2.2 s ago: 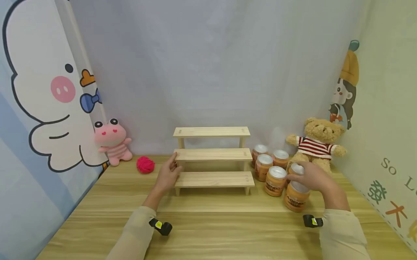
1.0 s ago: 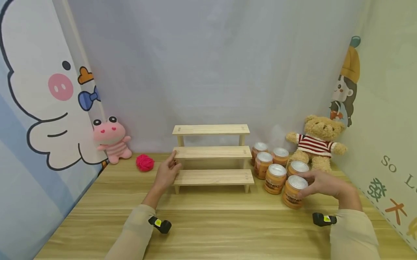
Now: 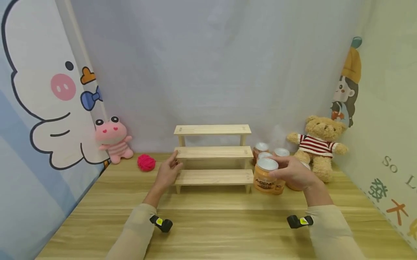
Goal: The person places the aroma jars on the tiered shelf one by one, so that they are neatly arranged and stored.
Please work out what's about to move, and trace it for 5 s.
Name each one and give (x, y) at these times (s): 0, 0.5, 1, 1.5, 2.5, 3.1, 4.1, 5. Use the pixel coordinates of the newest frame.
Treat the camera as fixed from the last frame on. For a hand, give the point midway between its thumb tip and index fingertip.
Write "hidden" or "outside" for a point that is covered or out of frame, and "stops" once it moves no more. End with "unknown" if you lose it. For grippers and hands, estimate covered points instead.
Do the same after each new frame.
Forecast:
orange aroma jar with white lid: (265, 176) (233, 155) (212, 134) (202, 124) (197, 119) stops
right hand: (259, 163) (228, 146) (206, 126) (195, 117) (199, 114) (236, 134) (290, 156) (289, 164)

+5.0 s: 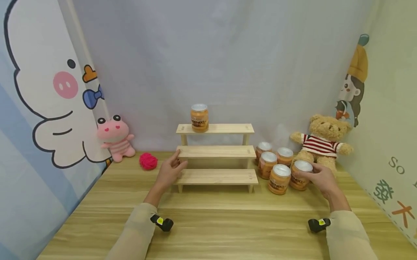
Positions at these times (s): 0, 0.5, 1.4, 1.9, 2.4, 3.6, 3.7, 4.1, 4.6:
orange aroma jar with white lid: (300, 176) (309, 167) (284, 154) (252, 140) (237, 125) (231, 118) stops
right hand: (292, 164) (300, 155) (275, 144) (246, 131) (231, 117) (228, 112) (228, 112) (236, 115) (258, 133)

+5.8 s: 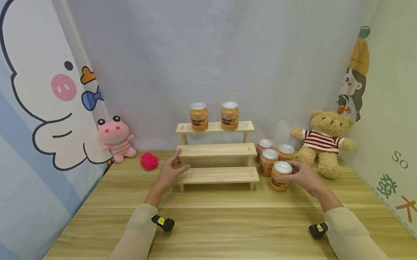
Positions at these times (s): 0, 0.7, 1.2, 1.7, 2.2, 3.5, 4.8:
orange aroma jar with white lid: (281, 176) (282, 172) (262, 165) (233, 149) (221, 143) (207, 140) (207, 140)
right hand: (273, 167) (276, 162) (257, 155) (227, 140) (216, 134) (210, 134) (277, 137)

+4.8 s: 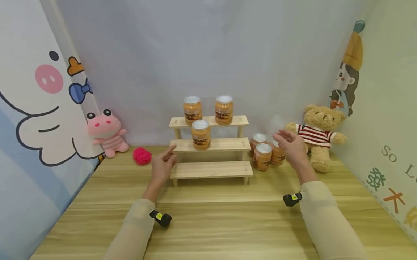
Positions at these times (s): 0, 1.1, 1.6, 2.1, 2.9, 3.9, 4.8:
orange aroma jar with white lid: (278, 153) (279, 152) (279, 152) (282, 141) (257, 135) (226, 135) (223, 134)
right hand: (271, 132) (270, 141) (270, 141) (274, 131) (249, 127) (218, 130) (218, 133)

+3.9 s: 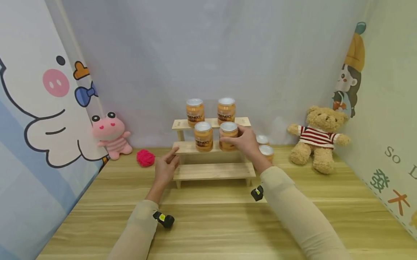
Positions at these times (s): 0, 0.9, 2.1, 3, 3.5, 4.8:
orange aroma jar with white lid: (266, 155) (266, 155) (266, 155) (264, 159) (265, 159) (248, 161)
right hand: (220, 131) (220, 134) (261, 141) (256, 149) (257, 149) (241, 152)

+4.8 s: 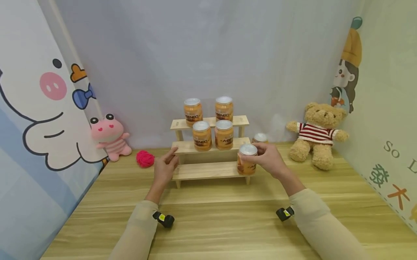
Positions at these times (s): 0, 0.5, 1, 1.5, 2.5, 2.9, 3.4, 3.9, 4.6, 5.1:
orange aroma jar with white lid: (247, 160) (232, 161) (218, 162) (212, 161) (205, 161) stops
right hand: (239, 150) (224, 153) (211, 154) (208, 151) (200, 153) (206, 154) (241, 147) (261, 136) (255, 138) (255, 137)

